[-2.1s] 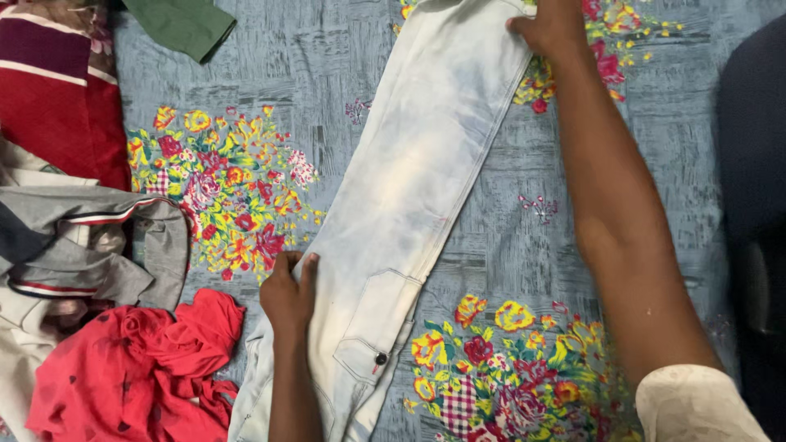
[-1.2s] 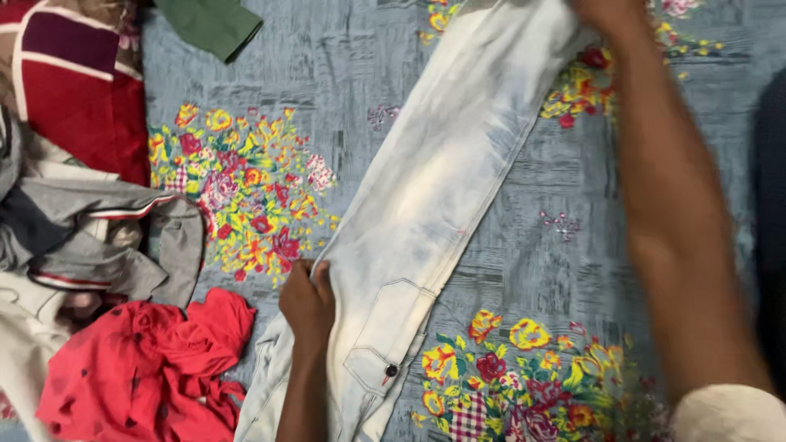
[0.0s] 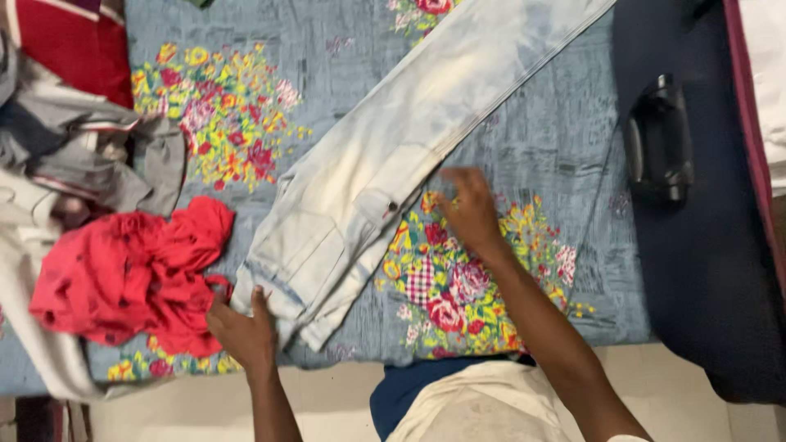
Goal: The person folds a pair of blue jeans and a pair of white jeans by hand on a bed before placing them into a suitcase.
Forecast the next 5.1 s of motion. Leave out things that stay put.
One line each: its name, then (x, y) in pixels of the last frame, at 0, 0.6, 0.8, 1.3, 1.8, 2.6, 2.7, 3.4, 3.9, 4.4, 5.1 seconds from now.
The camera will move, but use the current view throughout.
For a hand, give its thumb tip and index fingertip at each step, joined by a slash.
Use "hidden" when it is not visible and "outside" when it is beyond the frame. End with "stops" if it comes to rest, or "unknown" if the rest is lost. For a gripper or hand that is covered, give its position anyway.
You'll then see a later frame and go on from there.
light blue faded jeans: (399, 138) (375, 155) (361, 163) (373, 161) (391, 143) (401, 158) (394, 155) (403, 139) (416, 145) (413, 139) (425, 125)
left hand: (263, 286)/(222, 288) (290, 333)/(268, 323) (289, 337)/(277, 329) (321, 338)/(297, 326) (289, 300)/(254, 308) (313, 278)/(276, 264) (339, 249)/(297, 227) (391, 206)/(350, 172) (386, 203)/(353, 174) (385, 197)/(353, 169) (350, 192)/(317, 167)
right hand: (435, 201)/(438, 174) (369, 236)/(358, 220) (361, 248)/(349, 242) (389, 239)/(380, 233) (413, 190)/(401, 178) (425, 200)/(412, 173) (424, 185)/(414, 153) (486, 32)/outside outside outside outside

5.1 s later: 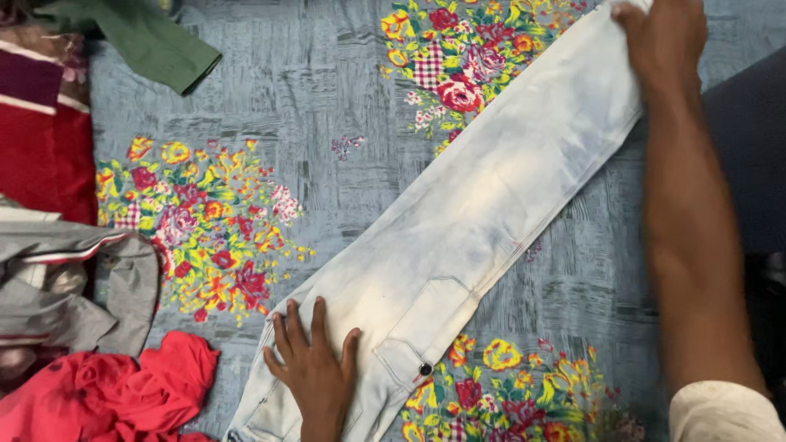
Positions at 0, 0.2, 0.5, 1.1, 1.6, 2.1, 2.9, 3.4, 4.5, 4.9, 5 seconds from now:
light blue faded jeans: (448, 243) (445, 236) (444, 235) (427, 238) (426, 251) (418, 247) (417, 269) (415, 265) (419, 272) (422, 262) (430, 260)
left hand: (356, 332)/(317, 300) (350, 324)/(303, 300) (348, 322)/(298, 300) (382, 315)/(334, 280) (388, 319)/(334, 284) (379, 297)/(335, 264) (298, 322)/(284, 318) (299, 333)/(276, 320) (323, 341)/(314, 335) (332, 317)/(316, 287) (337, 315)/(319, 285)

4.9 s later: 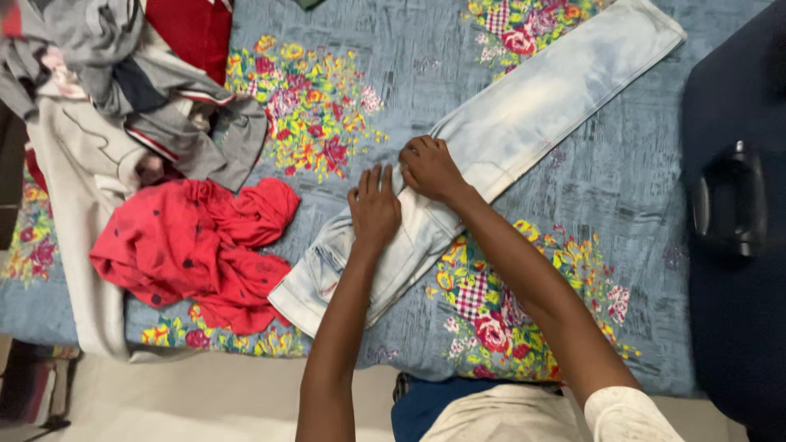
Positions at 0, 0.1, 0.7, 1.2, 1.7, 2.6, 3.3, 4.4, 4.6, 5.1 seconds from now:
light blue faded jeans: (473, 153) (478, 155) (464, 163) (463, 159) (468, 163) (468, 166) (458, 165) (469, 166) (463, 166) (424, 202)
left hand: (393, 194)/(387, 164) (395, 196)/(387, 166) (404, 193)/(379, 159) (394, 211)/(373, 177) (390, 235)/(372, 199) (368, 293)/(332, 262) (398, 220)/(385, 179) (419, 220)/(385, 185) (422, 221)/(387, 185) (428, 220)/(393, 185)
right hand: (404, 172)/(400, 156) (400, 183)/(392, 158) (439, 151)/(443, 116) (392, 209)/(396, 166) (373, 228)/(375, 188) (374, 229)/(374, 191) (394, 217)/(380, 201) (648, 32)/(659, 17) (604, 35)/(617, 24) (424, 181)/(428, 161)

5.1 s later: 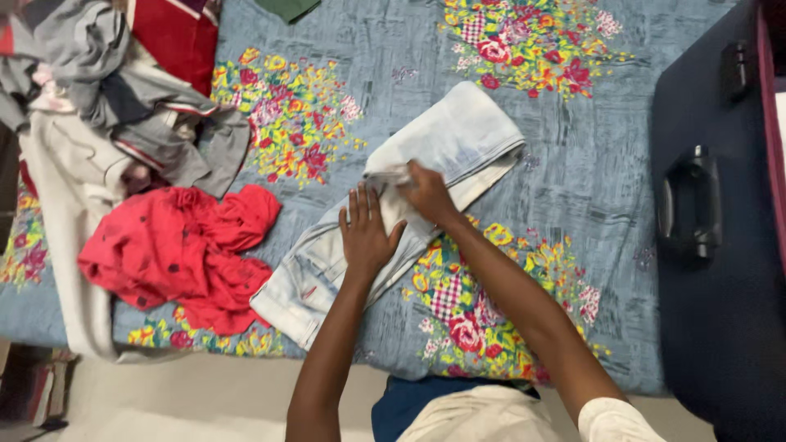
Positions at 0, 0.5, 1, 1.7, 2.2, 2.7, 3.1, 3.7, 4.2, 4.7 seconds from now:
light blue faded jeans: (399, 203) (382, 208) (369, 206) (368, 218) (372, 214) (368, 211) (433, 214) (434, 228) stops
left hand: (404, 220)/(369, 186) (391, 223)/(370, 200) (334, 232)/(342, 220) (402, 266)/(391, 256) (319, 280)/(270, 272) (309, 265)/(262, 274) (361, 266)/(309, 246) (373, 268)/(320, 239) (436, 258)/(400, 220) (449, 238)/(410, 195)
right hand: (399, 182)/(403, 162) (347, 237)/(341, 212) (312, 244)/(318, 224) (432, 180)/(437, 160) (460, 149)/(479, 141) (466, 149)/(472, 150) (545, 160)/(548, 156) (545, 182)/(552, 178) (537, 180)/(551, 182) (536, 185)/(547, 186)

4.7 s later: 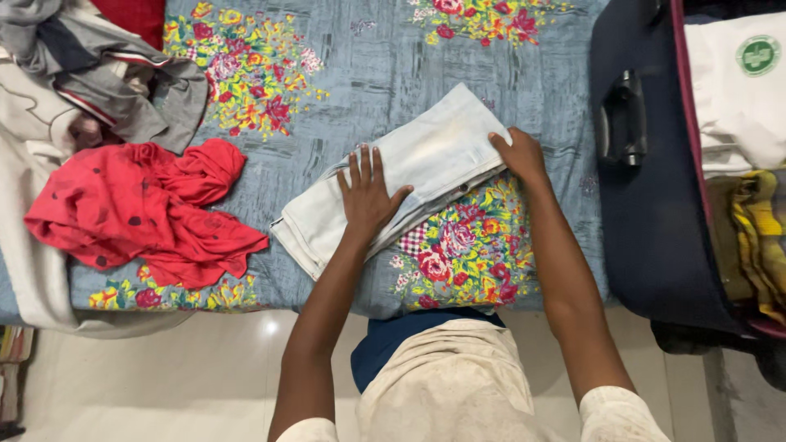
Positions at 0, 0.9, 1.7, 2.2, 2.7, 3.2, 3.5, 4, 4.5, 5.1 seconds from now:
light blue faded jeans: (395, 178) (347, 188) (327, 200) (331, 203) (338, 207) (337, 210) (323, 219) (338, 221) (339, 193) (383, 197)
left hand: (413, 187)/(373, 148) (357, 165)/(355, 148) (311, 203)/(270, 176) (310, 230)/(255, 230) (316, 232)/(274, 244) (293, 214)/(271, 223) (269, 228)/(255, 236) (296, 221)/(277, 244) (302, 219)/(280, 199) (329, 256)/(346, 228)
right hand: (492, 137)/(502, 140) (380, 171)/(381, 150) (349, 231)/(340, 190) (395, 191)/(400, 167) (381, 204)/(379, 187) (375, 215)/(382, 173) (364, 227)/(368, 174) (377, 192)/(388, 162) (394, 176)/(397, 148) (452, 210)/(451, 185)

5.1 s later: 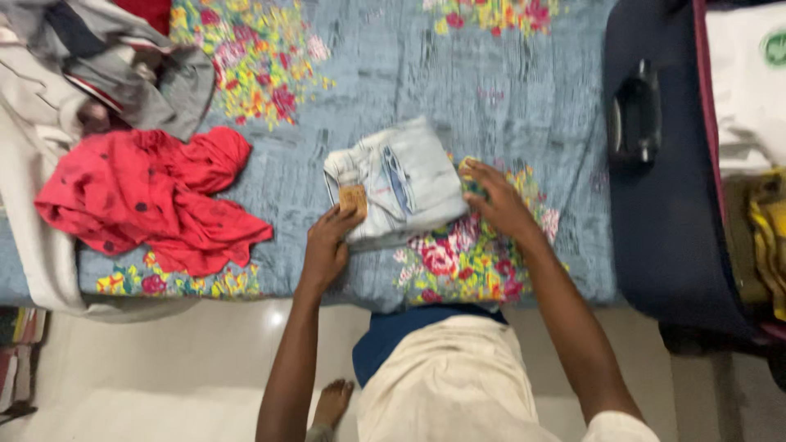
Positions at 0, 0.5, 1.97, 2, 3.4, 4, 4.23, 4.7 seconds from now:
left hand: (340, 241)/(358, 213) (408, 207)/(388, 168) (379, 191)/(382, 174) (383, 189)/(384, 170) (402, 191)/(406, 171) (404, 195)/(409, 176) (399, 194)/(400, 179) (400, 181)/(400, 161)
right hand: (465, 197)/(464, 171) (404, 234)/(398, 191) (417, 193)/(411, 168) (416, 194)/(409, 171) (422, 161)/(427, 158) (423, 156)/(425, 163) (399, 200)/(404, 171) (393, 232)/(406, 189)

